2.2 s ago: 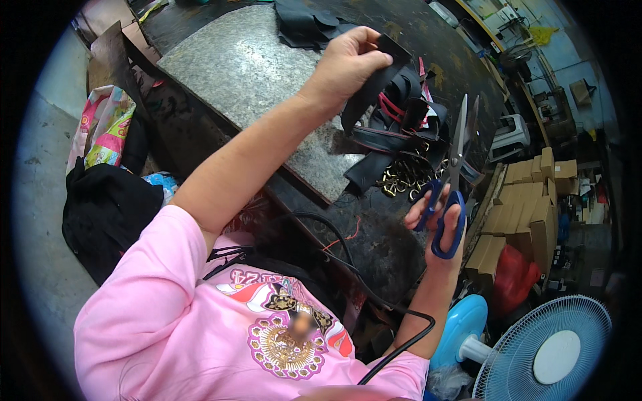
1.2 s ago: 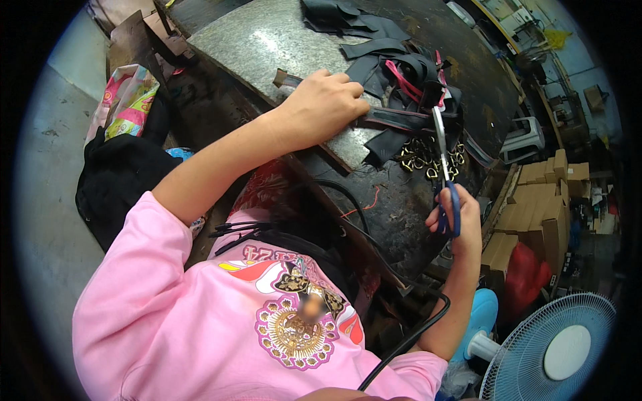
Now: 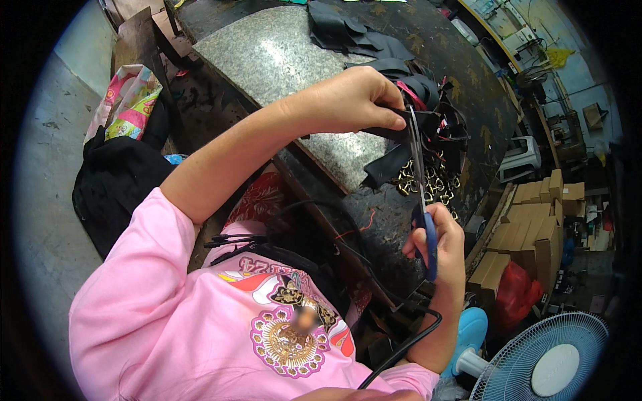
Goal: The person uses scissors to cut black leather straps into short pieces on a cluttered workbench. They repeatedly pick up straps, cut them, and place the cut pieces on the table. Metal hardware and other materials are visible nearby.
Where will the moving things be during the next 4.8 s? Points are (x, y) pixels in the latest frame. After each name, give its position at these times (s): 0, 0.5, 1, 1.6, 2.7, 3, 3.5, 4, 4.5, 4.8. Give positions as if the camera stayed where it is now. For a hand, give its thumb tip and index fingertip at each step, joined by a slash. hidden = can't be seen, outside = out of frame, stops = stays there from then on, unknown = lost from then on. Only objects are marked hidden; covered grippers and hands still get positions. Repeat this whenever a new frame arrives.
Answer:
blue-handled scissors: (421, 195) (421, 187) (415, 195) (428, 183) (418, 233) (420, 209) (402, 262) (464, 194) (455, 196) (415, 206)
black leather strap piece: (386, 130) (387, 126) (346, 103) (356, 105) (403, 186) (395, 201) (409, 200) (357, 220) (369, 146) (372, 128)
left hand: (399, 125)/(396, 120) (402, 119)/(401, 114) (387, 84)/(383, 89) (402, 106)/(399, 99) (415, 136)/(410, 129) (419, 148)/(415, 139) (421, 152)/(417, 144) (413, 207)/(433, 164) (409, 178)/(406, 169) (414, 145)/(407, 137)
right hand: (409, 229)/(417, 224) (416, 220)/(414, 218) (438, 237)/(407, 225) (444, 228)/(424, 216) (414, 249)/(397, 227) (419, 255)/(398, 232) (401, 233)/(398, 230) (417, 216)/(441, 202) (405, 217)/(427, 208) (413, 248)/(394, 222)

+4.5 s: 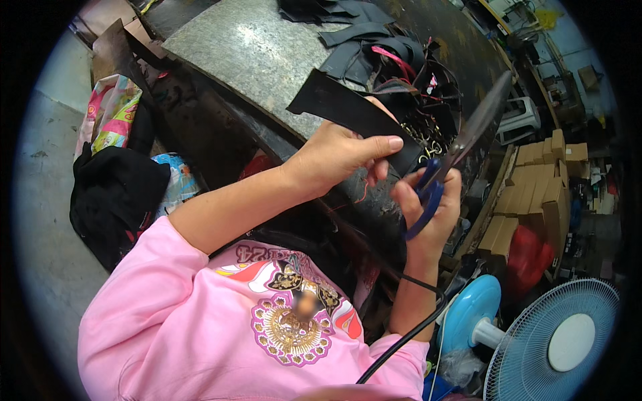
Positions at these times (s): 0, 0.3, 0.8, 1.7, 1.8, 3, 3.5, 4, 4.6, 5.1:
blue-handled scissors: (453, 157) (410, 172) (410, 173) (416, 186) (418, 193) (427, 215) (469, 168) (436, 175) (426, 192) (418, 228)
black leather strap piece: (351, 112) (351, 92) (347, 94) (339, 80) (348, 66) (377, 76) (415, 185) (395, 156) (403, 169) (404, 174)
left hand: (399, 142)/(395, 133) (399, 104)/(391, 98) (400, 108)/(387, 90) (391, 110)/(384, 85) (389, 108)/(386, 88) (399, 127)/(404, 113) (392, 221)/(407, 198) (398, 109)/(392, 113) (400, 117)/(395, 121) (402, 123)/(398, 124)
right hand: (401, 185)/(424, 173) (411, 219)/(390, 192) (412, 225)/(387, 198) (429, 239)/(403, 212) (434, 245)/(407, 218) (441, 260)/(418, 245) (417, 201)/(442, 185) (402, 207)/(423, 194) (437, 235)/(408, 217) (413, 225)/(404, 216)

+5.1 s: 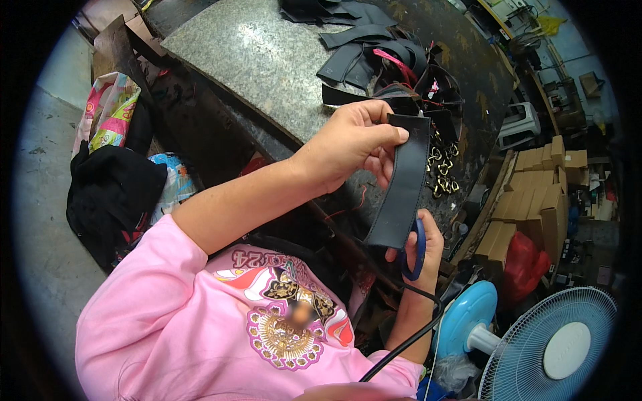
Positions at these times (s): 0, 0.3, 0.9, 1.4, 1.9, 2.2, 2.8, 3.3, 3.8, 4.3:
blue-handled scissors: (416, 236) (437, 206) (425, 222) (414, 239) (418, 234) (420, 225) (454, 199) (464, 189) (465, 191) (468, 186)
black leather strap piece: (404, 182) (372, 152) (370, 168) (351, 166) (354, 160) (358, 157) (343, 154) (379, 97) stops
left hand: (404, 131)/(400, 131) (397, 125)/(399, 124) (389, 166)/(381, 154) (362, 179)/(364, 160) (370, 170)/(365, 151) (377, 166)/(365, 145) (398, 140)/(391, 129) (339, 251)/(359, 234) outside outside
right hand: (412, 234)/(403, 223) (446, 254)/(424, 230) (434, 272)/(417, 245) (442, 283)/(416, 266) (422, 281)/(421, 258) (425, 274)/(418, 251) (462, 243)/(431, 222) (462, 216)/(437, 199) (465, 209)/(442, 197) (467, 199)/(442, 191)

